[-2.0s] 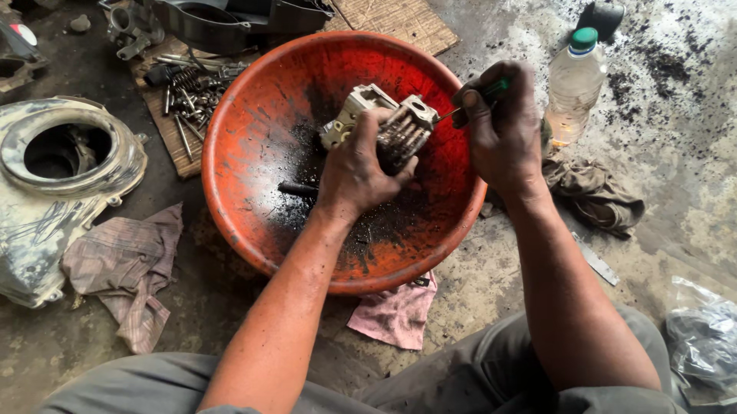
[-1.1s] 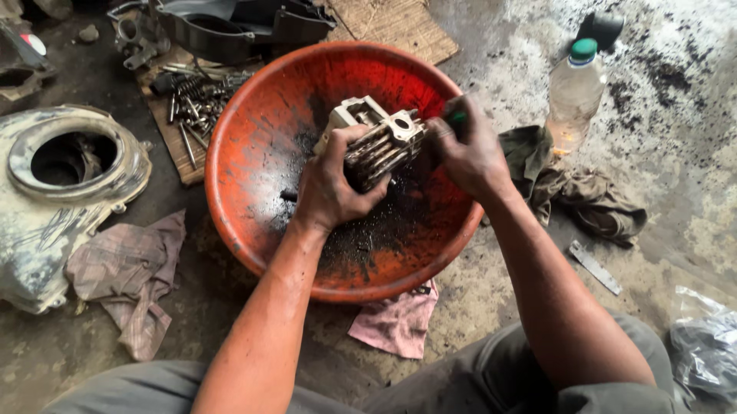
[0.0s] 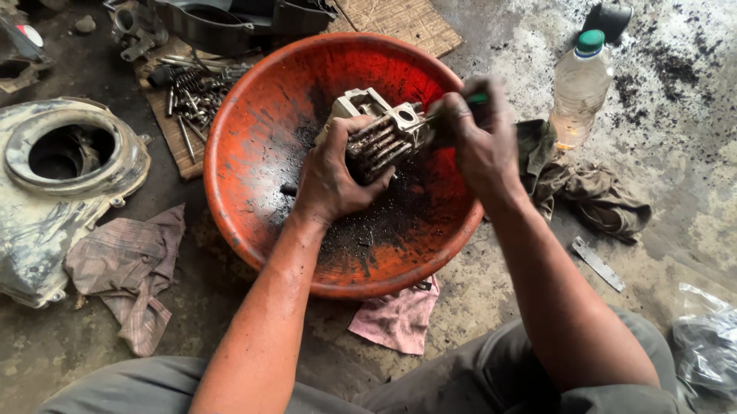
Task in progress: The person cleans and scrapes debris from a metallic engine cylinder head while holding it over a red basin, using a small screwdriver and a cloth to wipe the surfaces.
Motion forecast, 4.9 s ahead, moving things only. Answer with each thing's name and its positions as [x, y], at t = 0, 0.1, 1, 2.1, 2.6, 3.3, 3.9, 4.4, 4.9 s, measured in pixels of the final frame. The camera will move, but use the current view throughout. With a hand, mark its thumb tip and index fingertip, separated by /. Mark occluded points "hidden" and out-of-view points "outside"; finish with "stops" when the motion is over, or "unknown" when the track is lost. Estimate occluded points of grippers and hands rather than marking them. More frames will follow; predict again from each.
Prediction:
metal engine cylinder head: [375, 131] [376, 131] [371, 135] [380, 147] [411, 191] [367, 183] [373, 180] [368, 171] [352, 154]
small green-handled screwdriver: [465, 102] [455, 114] [440, 106] hidden hidden hidden hidden [521, 243] [507, 301]
left hand: [394, 165]/[368, 125] [392, 165]/[362, 122] [399, 168]/[375, 124] [393, 195]/[377, 149] [383, 207]/[366, 151] [330, 197]/[347, 133] [324, 186]/[363, 125] [319, 162]/[349, 141] [306, 148]/[328, 115]
right hand: [445, 99]/[456, 99] [433, 109]/[446, 107] [420, 117]/[424, 102] [427, 136]/[437, 142] [436, 146]/[452, 137] [404, 147]/[415, 132] [405, 161]/[424, 141] [493, 219]/[493, 206] [439, 192]/[429, 190]

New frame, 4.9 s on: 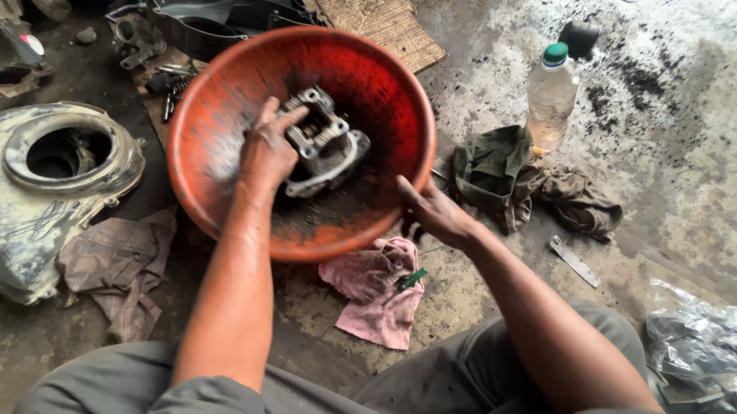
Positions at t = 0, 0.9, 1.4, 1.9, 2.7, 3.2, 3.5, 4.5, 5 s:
metal engine cylinder head: [322, 143] [295, 127] stops
red plastic basin: [302, 145] [297, 130] stops
small pink cloth: [375, 290] [385, 163] [381, 114] [370, 126] [410, 144] [344, 203] [340, 209] [377, 133] [401, 178]
left hand: [284, 141]/[305, 110] [393, 136]/[404, 126] [410, 137]/[392, 94] [387, 133]/[390, 118] [308, 111]/[365, 111] [336, 101]/[340, 102] [353, 124]/[354, 117] [347, 107]/[356, 96] [386, 138]/[400, 132]
right hand: [407, 179]/[402, 181] [395, 188]/[398, 156] [454, 119]/[410, 97] [404, 103]/[425, 68] [443, 146]/[423, 149] [357, 239]/[349, 218] [343, 206]/[334, 184] [394, 190]/[396, 122] [394, 149]/[397, 104]

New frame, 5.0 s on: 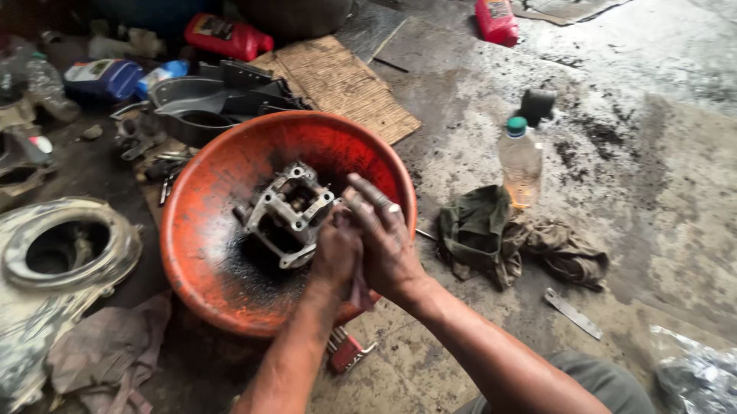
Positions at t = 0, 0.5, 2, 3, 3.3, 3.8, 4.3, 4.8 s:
metal engine cylinder head: [291, 214] [291, 214] [241, 202] [247, 261] stops
red plastic basin: [288, 223] [288, 223] [352, 124] [337, 132] stops
small pink cloth: [357, 262] [304, 222] [372, 214] [341, 206] [321, 241] [275, 212] [340, 249] [363, 192]
left hand: [349, 216]/[362, 209] [311, 188]/[337, 193] [211, 205]/[133, 141] [291, 229]/[258, 186] [351, 228]/[346, 212] [314, 192]/[307, 174] [361, 209]/[361, 208] [392, 253]/[389, 232]
right hand: [353, 230]/[348, 192] [360, 309]/[331, 282] [394, 173]/[384, 183] [357, 206]/[368, 168] [341, 239]/[336, 223] [356, 216]/[318, 193] [369, 205]/[374, 171] [374, 198]/[378, 198]

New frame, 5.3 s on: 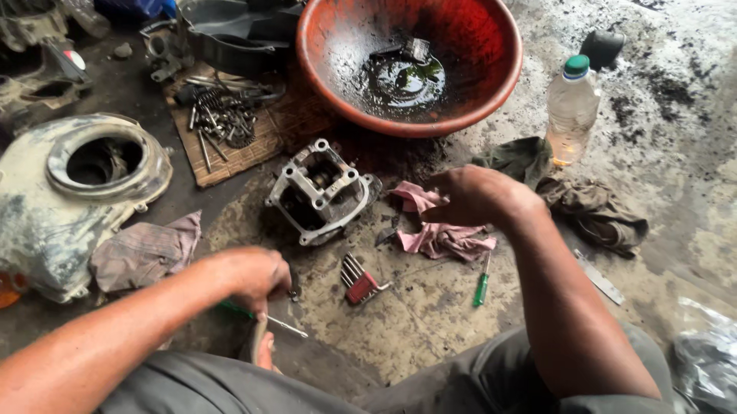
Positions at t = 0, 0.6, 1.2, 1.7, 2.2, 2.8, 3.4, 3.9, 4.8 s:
long green-handled screwdriver: [251, 313] [338, 248] [325, 181] [394, 154] [349, 147] hidden hidden [378, 148] [416, 170]
left hand: [258, 315]/[266, 301] [336, 226]/[340, 227] [299, 107]/[315, 120] [372, 171]/[382, 158] [350, 148]/[366, 148] [415, 194]/[428, 200] [415, 193]/[424, 209] [383, 164]/[406, 157] [340, 223]/[326, 139]
right hand: [424, 215]/[428, 197] [377, 247]/[367, 218] [338, 187]/[335, 217] [423, 168]/[430, 148] [450, 189]/[457, 181] [415, 232]/[441, 134] [417, 239]/[434, 107] [412, 220]/[448, 80] [407, 181]/[421, 143]

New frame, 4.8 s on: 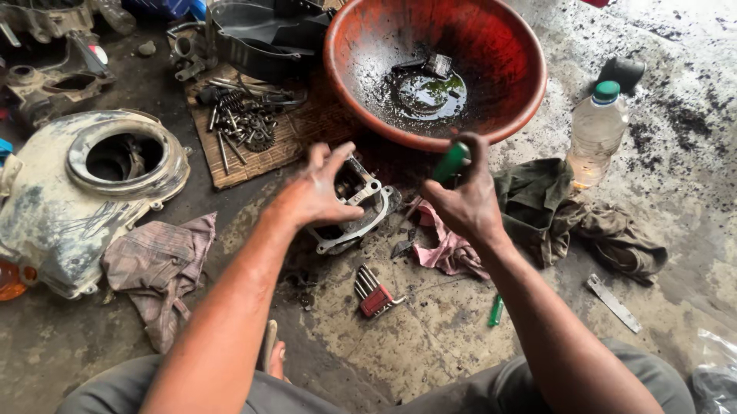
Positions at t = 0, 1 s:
long green-handled screwdriver: [443, 170] [397, 223]
left hand: [358, 220]/[349, 137] [355, 186]/[344, 127]
right hand: [429, 183]/[445, 146] [399, 233]/[395, 218]

